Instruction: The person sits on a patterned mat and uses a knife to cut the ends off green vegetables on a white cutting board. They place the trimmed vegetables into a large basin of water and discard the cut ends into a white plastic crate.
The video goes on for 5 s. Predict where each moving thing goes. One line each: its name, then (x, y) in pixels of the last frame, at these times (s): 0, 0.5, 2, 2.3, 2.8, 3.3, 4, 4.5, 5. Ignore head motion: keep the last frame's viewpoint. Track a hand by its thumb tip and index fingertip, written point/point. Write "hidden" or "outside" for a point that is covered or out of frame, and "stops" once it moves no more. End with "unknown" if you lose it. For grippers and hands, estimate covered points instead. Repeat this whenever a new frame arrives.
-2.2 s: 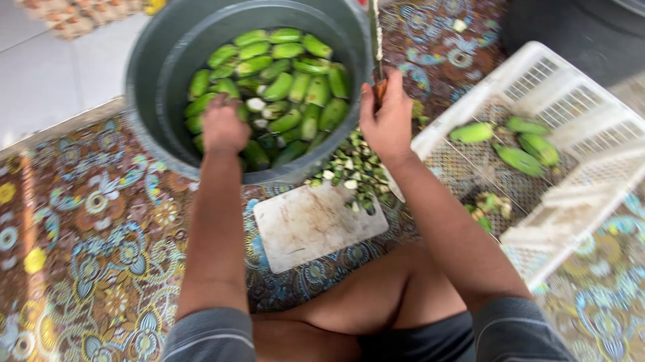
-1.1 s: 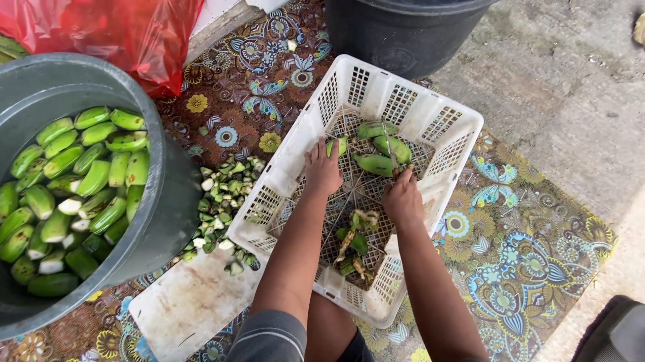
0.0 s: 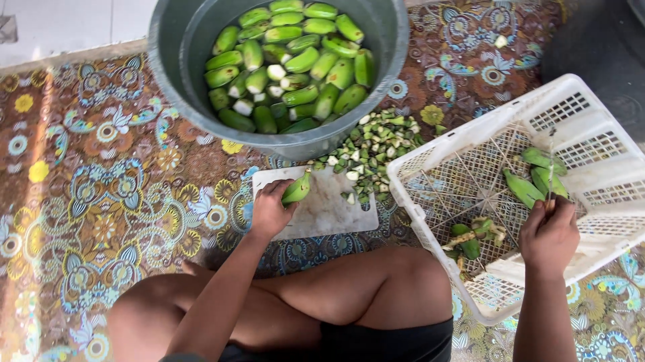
knife with wooden handle: (550, 183) (305, 196) (289, 198) (292, 199) (291, 197) (293, 200) (295, 200) (298, 203) (303, 206)
green banana: (295, 189) (278, 197) stops
left hand: (296, 203)/(292, 180) (277, 209)/(275, 190) (287, 205)/(280, 192) stops
right hand: (544, 205)/(552, 205) (315, 216)/(323, 218) (300, 221)/(308, 224) (302, 222)/(311, 222) (302, 220)/(309, 219) (302, 223)/(310, 225) (304, 221)/(312, 222) (305, 218)/(312, 220) (311, 225)/(318, 223)

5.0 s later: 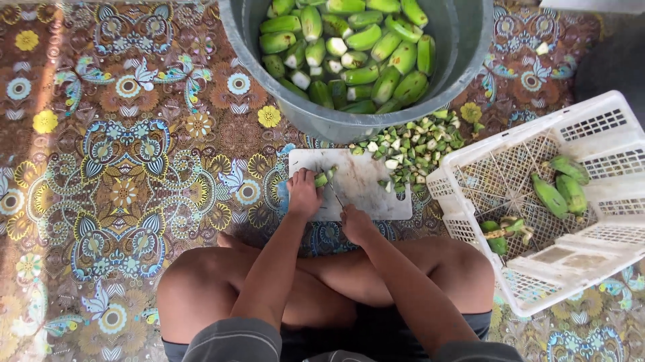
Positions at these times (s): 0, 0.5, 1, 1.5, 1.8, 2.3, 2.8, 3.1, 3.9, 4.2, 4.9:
knife with wooden handle: (336, 191) (339, 190) (356, 181) (346, 183) (343, 183) (342, 183) (340, 181) (339, 178) (342, 185) (340, 184) (384, 179)
green banana: (319, 181) (315, 179) (330, 180) stops
left hand: (321, 189)/(316, 176) (320, 189)/(312, 176) (321, 196)/(325, 178) (329, 191)/(327, 177) (330, 188)/(328, 173) stops
right hand: (344, 211)/(348, 209) (347, 207)/(356, 202) (355, 196)/(364, 202) (352, 202)/(356, 209) (345, 215)/(353, 217) (348, 205)/(350, 213) (346, 203)/(348, 210) (346, 199)/(347, 208) (347, 201)/(349, 211) (347, 199)/(349, 207) (382, 193)/(391, 198)

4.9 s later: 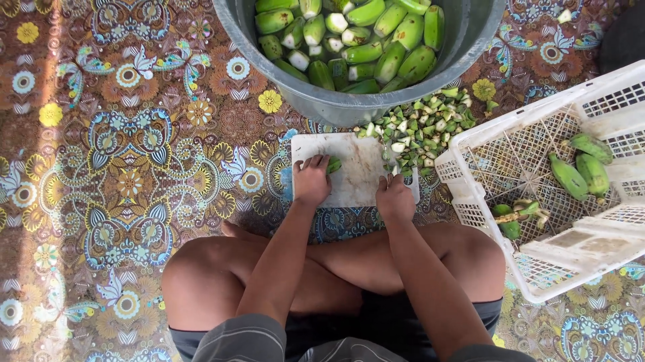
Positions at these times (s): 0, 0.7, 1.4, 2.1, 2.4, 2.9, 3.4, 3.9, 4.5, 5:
knife with wooden handle: (387, 164) outside outside outside outside (605, 176) (602, 194) (617, 167) (581, 183) (558, 169)
green banana: (331, 165) (361, 26) (318, 35) hidden hidden hidden hidden hidden hidden hidden
green banana: (568, 177) (568, 177) (568, 177) (568, 177) (568, 177) (568, 177) (556, 179) (538, 181) (531, 181) (507, 192)
green banana: (593, 174) (593, 174) (593, 174) (593, 174) (593, 174) (593, 174) (587, 174) (544, 165) stops
green banana: (592, 148) (592, 148) (592, 148) (592, 148) (592, 148) (592, 148) (592, 148) (586, 149) (579, 184) (572, 185)
left hand: (326, 176)/(327, 157) (361, 45)/outside (325, 69)/(329, 39) (347, 31)/(351, 28) (469, 85)/(482, 82) (529, 191)/(541, 179) (518, 186)/(527, 170) (522, 189)/(535, 168) (506, 194)/(536, 173) (498, 197)/(509, 184)
right hand: (385, 179)/(395, 183) (430, 3)/(437, 8) (402, 23)/(409, 27) (592, 116)/(602, 124) (611, 190)/(623, 197) (586, 198)/(586, 195) (607, 214)/(603, 216) (614, 192)/(604, 188) (582, 200)/(585, 188) (553, 172)/(561, 168)

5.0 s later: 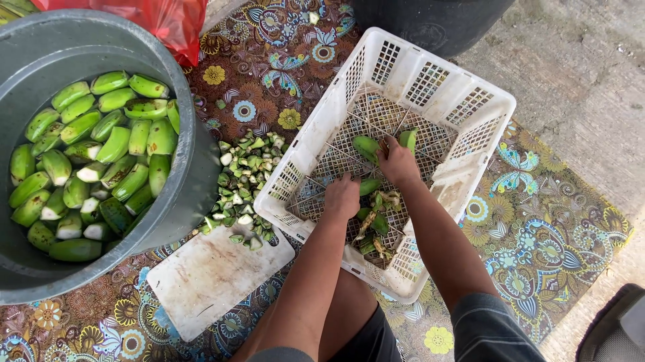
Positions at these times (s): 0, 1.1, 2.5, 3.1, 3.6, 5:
knife with wooden handle: (381, 147) (184, 272) (210, 263) (204, 266) stops
green banana: (363, 188) (161, 294) (187, 280) (189, 273) stops
left hand: (355, 199)/(357, 181) (179, 298)/(161, 289) (192, 289)/(188, 272) (198, 278)/(184, 266) stops
right hand: (377, 153)/(384, 142) (197, 294)/(211, 282) (230, 280)/(236, 280) (222, 289)/(229, 278) (220, 288)/(228, 273) (213, 282)/(222, 273)

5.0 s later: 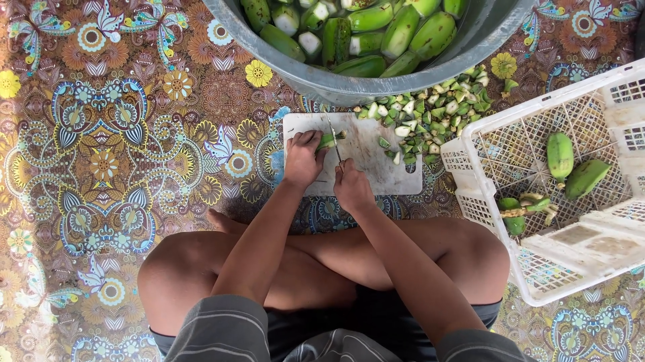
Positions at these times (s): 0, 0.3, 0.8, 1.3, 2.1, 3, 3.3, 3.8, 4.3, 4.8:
knife with wooden handle: (336, 146) (336, 147) (334, 141) (333, 145) (359, 152) (344, 145) (341, 148) (339, 146) stops
left hand: (325, 150)/(322, 134) (324, 150)/(321, 133) (326, 150)/(322, 134) (324, 146)/(319, 130) (322, 140)/(306, 131) (328, 161)/(329, 142) stops
right hand: (341, 168)/(346, 165) (344, 176)/(347, 176) (342, 166)/(343, 171) (341, 172)/(343, 177) (359, 170)/(363, 172) (348, 168)/(352, 176) (346, 171)/(350, 179) (347, 173)/(349, 182) (346, 172)/(348, 179) (345, 166)/(348, 174)

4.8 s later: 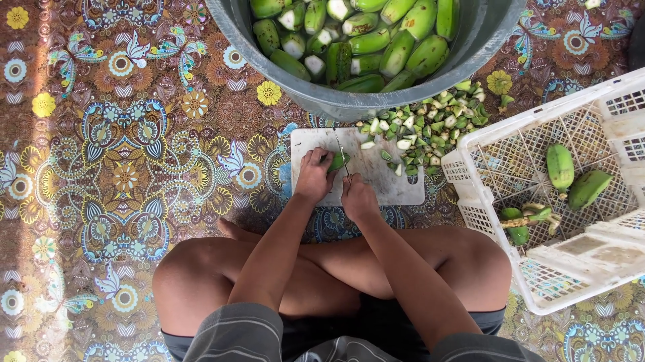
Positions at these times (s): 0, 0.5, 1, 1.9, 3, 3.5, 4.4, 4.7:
knife with wooden handle: (342, 154) (345, 164) (369, 160) outside (610, 39) (615, 170) (636, 183) (630, 189)
green banana: (336, 161) (335, 159) (332, 159) (336, 3) hidden hidden hidden hidden
green banana: (559, 167) (559, 167) (559, 167) (559, 167) (559, 167) (559, 167) (556, 175) (554, 182)
left hand: (335, 173)/(333, 156) (336, 170)/(333, 153) (334, 170)/(329, 149) (339, 19)/outside (338, 24)/(338, 27) (575, 133)/(586, 124) (565, 175)/(568, 170) (569, 200)/(567, 177)
right hand: (348, 177)/(352, 185) (350, 185)/(354, 192) (369, 179)/(375, 186) outside (551, 82)/(568, 83) (576, 194)/(593, 194) (616, 191)/(611, 207) (616, 188)/(620, 200)

